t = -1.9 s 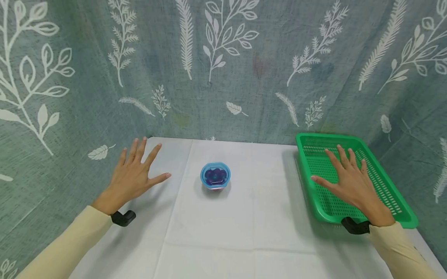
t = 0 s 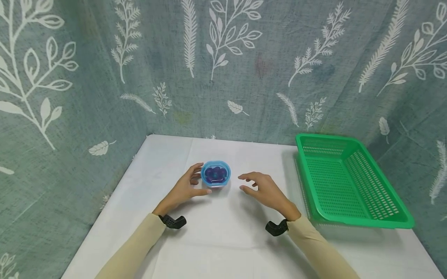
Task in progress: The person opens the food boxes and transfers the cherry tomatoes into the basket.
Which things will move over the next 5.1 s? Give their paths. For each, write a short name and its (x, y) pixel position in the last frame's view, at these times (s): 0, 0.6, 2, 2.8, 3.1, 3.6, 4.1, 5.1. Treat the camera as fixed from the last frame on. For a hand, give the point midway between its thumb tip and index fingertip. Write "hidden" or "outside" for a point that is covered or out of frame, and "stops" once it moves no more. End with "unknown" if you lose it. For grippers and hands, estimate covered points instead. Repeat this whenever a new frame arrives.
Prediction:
right hand: (231, 183) (214, 185) (213, 183) (213, 183) (212, 183) (213, 182) (214, 182) (217, 184)

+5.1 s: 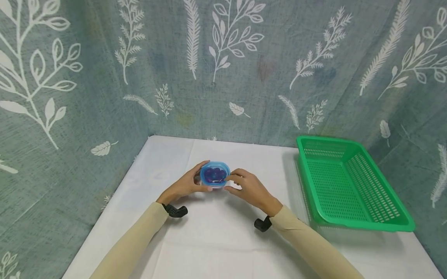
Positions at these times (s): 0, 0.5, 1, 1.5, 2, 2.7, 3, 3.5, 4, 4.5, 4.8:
blue plastic lid: (215, 174) (215, 174) (215, 173) (215, 173) (223, 165) (248, 160) (254, 161) (259, 164) stops
right hand: (218, 185) (217, 186) (214, 187) (214, 184) (225, 176) (247, 170) (252, 170) (257, 172) (259, 173) (243, 172) (226, 175)

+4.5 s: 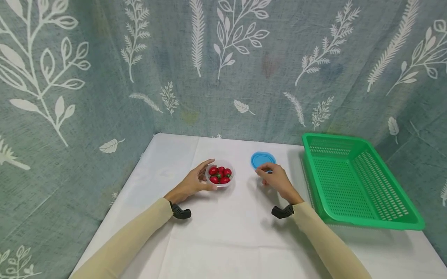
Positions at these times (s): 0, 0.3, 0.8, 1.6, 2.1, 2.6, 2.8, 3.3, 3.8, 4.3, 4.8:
red cherry tomato: hidden hidden hidden hidden hidden (220, 175) (223, 173) (234, 165) (253, 158) (280, 150) (307, 149)
right hand: (248, 170) (231, 173) (216, 175) (211, 177) (210, 179) (208, 176) (211, 173) (224, 167) (242, 161) (269, 153) (296, 152)

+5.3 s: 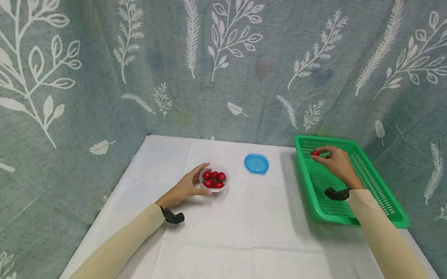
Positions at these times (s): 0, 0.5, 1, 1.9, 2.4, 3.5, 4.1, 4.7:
red cherry tomato: (315, 153) (319, 156) (321, 162) (321, 167) stops
right hand: (304, 155) (307, 158) (310, 164) (308, 159) (289, 154) (238, 165) (218, 177) (209, 183)

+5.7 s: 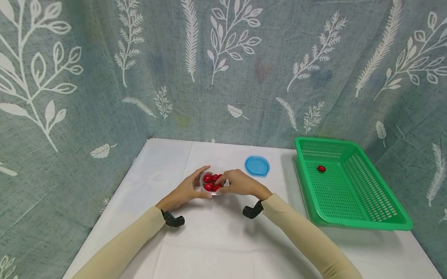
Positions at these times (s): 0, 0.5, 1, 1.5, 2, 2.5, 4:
red cherry tomato: (219, 186) (218, 186) (218, 184) (229, 173) (250, 159) (275, 154) (318, 154)
right hand: (208, 190) (208, 189) (209, 186) (220, 175) (240, 161) (266, 156) (307, 156)

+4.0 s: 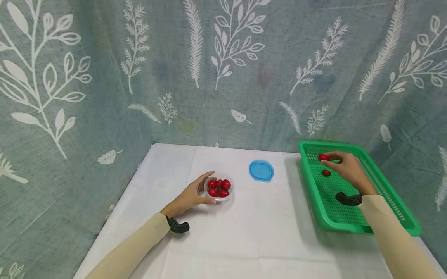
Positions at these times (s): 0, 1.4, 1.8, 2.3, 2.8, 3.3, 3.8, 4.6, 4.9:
red cherry tomato: (323, 158) (326, 170) (325, 178) stops
right hand: (312, 159) (316, 171) (315, 168) (302, 161) (282, 160) (261, 164) (241, 171) (219, 182) (213, 184)

